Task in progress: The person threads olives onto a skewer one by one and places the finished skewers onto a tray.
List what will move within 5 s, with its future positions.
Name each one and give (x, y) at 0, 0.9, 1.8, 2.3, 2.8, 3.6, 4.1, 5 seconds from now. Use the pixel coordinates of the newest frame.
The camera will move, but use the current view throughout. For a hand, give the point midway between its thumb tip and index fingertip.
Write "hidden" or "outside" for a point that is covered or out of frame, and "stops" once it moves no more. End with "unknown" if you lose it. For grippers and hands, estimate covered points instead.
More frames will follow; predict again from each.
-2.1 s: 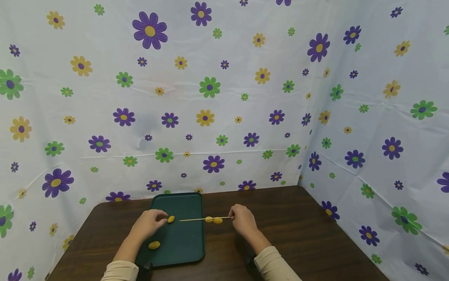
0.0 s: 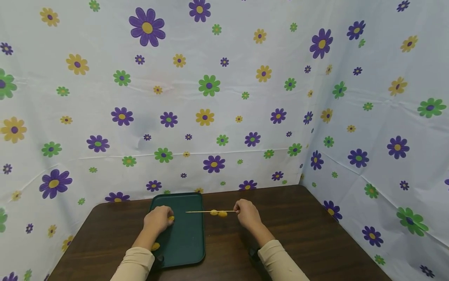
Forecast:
wooden skewer: (212, 212) (208, 214) (209, 215) (208, 216) (208, 217) (205, 219) stops
green olive: (222, 214) (219, 216) (220, 217) (220, 217) (219, 217) (216, 219) stops
green olive: (214, 212) (210, 215) (211, 216) (210, 216) (210, 217) (207, 219) stops
green olive: (171, 219) (178, 216) (182, 217) (183, 218) (183, 219) (185, 220) stops
left hand: (170, 222) (177, 219) (182, 221) (183, 223) (183, 225) (185, 225) stops
right hand: (236, 213) (233, 215) (235, 216) (234, 217) (234, 218) (232, 219) (230, 220) (227, 220)

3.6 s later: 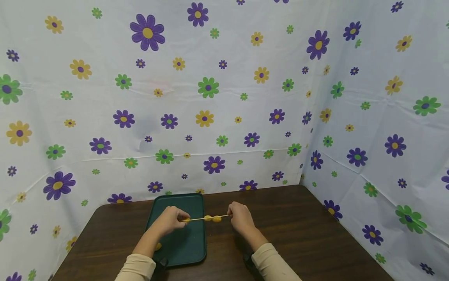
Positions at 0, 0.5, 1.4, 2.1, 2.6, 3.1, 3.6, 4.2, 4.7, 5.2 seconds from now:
wooden skewer: (206, 219) (204, 219) (203, 219) (202, 221) (201, 221) (199, 222) (198, 220) (210, 215) (213, 214) (214, 214)
green olive: (217, 219) (215, 220) (214, 221) (213, 222) (212, 223) (211, 223) (209, 221) (221, 217) (224, 216) (225, 216)
green olive: (186, 220) (186, 221) (189, 221) (191, 222) (192, 223) (193, 223) (192, 221) (204, 216) (206, 215) (207, 215)
left hand: (186, 225) (186, 225) (189, 226) (191, 227) (193, 227) (193, 228) (190, 225) (164, 233) (154, 252) (157, 247)

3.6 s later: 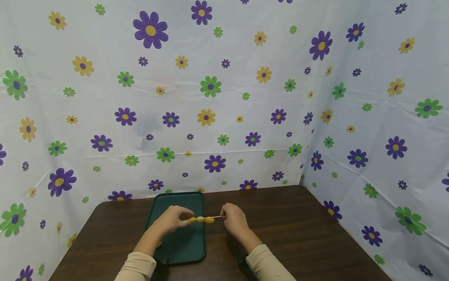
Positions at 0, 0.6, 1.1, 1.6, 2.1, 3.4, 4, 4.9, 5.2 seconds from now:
wooden skewer: (199, 219) (211, 214) (214, 213) (214, 213) (214, 213) (216, 208) (214, 205) (212, 208) (211, 208)
green olive: (209, 220) (222, 216) (224, 216) (226, 215) (225, 215) (226, 210) (225, 207) (223, 209) (222, 210)
green olive: (200, 219) (213, 215) (215, 214) (216, 214) (216, 214) (217, 208) (217, 206) (214, 209) (213, 209)
green olive: (192, 219) (204, 215) (206, 214) (208, 214) (208, 214) (209, 209) (208, 206) (205, 210) (204, 210)
green olive: (158, 244) (158, 244) (157, 245) (160, 243) (163, 243) (164, 220) (174, 215) (182, 211) (182, 211)
left hand: (190, 223) (165, 231) (154, 250) (158, 245) (161, 248) (164, 225) (174, 220) (181, 215) (181, 215)
right hand: (224, 220) (236, 216) (238, 215) (240, 215) (240, 215) (240, 210) (240, 207) (237, 208) (235, 209)

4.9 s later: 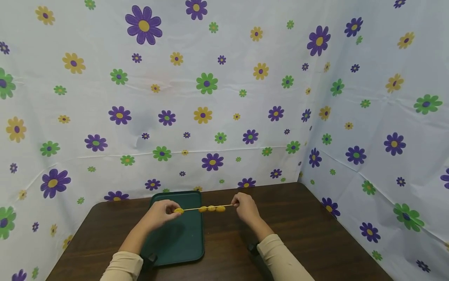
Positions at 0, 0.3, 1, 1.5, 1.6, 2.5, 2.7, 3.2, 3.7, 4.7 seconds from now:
wooden skewer: (210, 208) (208, 207) (206, 209) (206, 210) (206, 211) (203, 213) stops
green olive: (221, 208) (219, 209) (217, 210) (217, 211) (216, 211) (215, 213) stops
green olive: (212, 208) (210, 208) (208, 210) (208, 211) (207, 211) (206, 213) stops
green olive: (203, 209) (201, 209) (199, 210) (199, 211) (198, 211) (196, 213) stops
green olive: (179, 211) (179, 210) (178, 212) (179, 214) (179, 214) (179, 216) (181, 216) stops
left hand: (178, 215) (178, 215) (178, 217) (179, 219) (179, 219) (180, 222) (181, 221) (183, 222) (185, 222) (178, 222)
right hand: (235, 207) (233, 208) (232, 210) (231, 211) (231, 211) (229, 212) stops

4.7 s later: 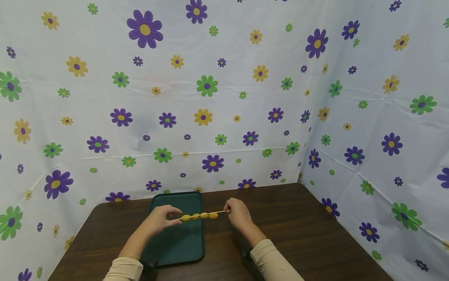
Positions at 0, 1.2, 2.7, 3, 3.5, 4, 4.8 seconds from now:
green olive: hidden (154, 223) (172, 215) (174, 216) (176, 217) stops
left hand: (179, 222) (152, 227) (170, 220) (171, 221) (174, 221) (178, 221) (177, 223)

